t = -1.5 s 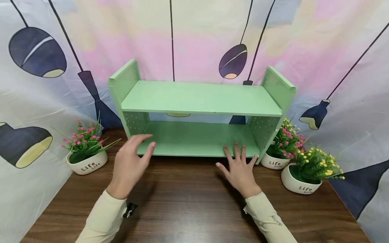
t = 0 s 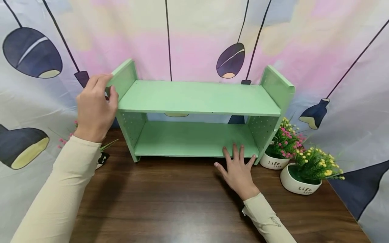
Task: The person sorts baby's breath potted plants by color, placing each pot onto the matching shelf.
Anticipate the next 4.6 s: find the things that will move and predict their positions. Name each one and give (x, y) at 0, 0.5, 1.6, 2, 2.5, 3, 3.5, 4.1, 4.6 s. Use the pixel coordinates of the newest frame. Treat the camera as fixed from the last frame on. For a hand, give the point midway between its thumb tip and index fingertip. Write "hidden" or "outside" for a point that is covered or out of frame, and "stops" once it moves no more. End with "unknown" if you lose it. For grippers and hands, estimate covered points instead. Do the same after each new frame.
right hand: (214, 156) (216, 155) (292, 188) (306, 184) (310, 187) (315, 186) (316, 186) (314, 184) (307, 187)

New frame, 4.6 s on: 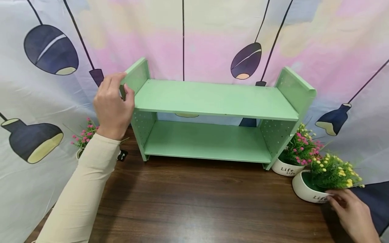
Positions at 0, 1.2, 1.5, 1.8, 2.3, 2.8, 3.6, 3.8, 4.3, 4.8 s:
yellow baby's breath plant in white pot: (322, 182) (290, 183) (281, 181) (271, 178) (252, 175) (238, 172) (233, 170) (230, 169) (222, 167) (218, 160)
right hand: (324, 196) (286, 200) (276, 197) (267, 195) (250, 192) (235, 189) (233, 187) (230, 186) (223, 185) (220, 179)

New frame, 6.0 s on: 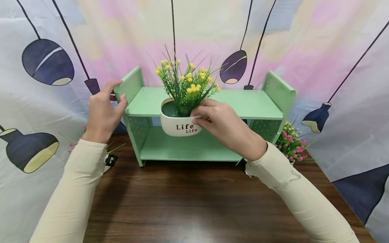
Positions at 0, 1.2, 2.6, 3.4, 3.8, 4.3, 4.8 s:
yellow baby's breath plant in white pot: (184, 103) (172, 88) (160, 83) stops
right hand: (189, 121) (172, 102) (158, 94) (157, 94) (158, 95) (155, 94) (159, 94)

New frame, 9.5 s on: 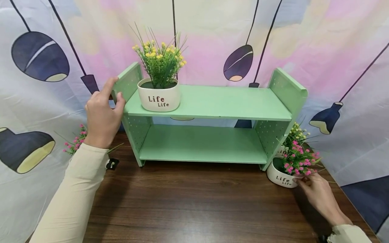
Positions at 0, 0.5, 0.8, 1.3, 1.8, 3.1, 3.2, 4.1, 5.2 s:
pink baby's breath plant in white pot: (291, 167) (289, 174) (284, 178) (276, 180) (267, 181) (225, 181) (225, 181) (214, 179) (195, 176)
right hand: (293, 180) (291, 184) (285, 185) (276, 187) (267, 188) (232, 190) (232, 190) (221, 188) (202, 183)

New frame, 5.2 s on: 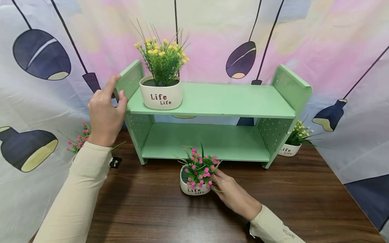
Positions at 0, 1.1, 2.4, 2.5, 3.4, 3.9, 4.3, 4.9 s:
pink baby's breath plant in white pot: (198, 174) (171, 151) (164, 139) stops
right hand: (204, 181) (176, 162) (168, 146) (168, 146) (170, 145) (201, 152) (240, 154) (288, 150)

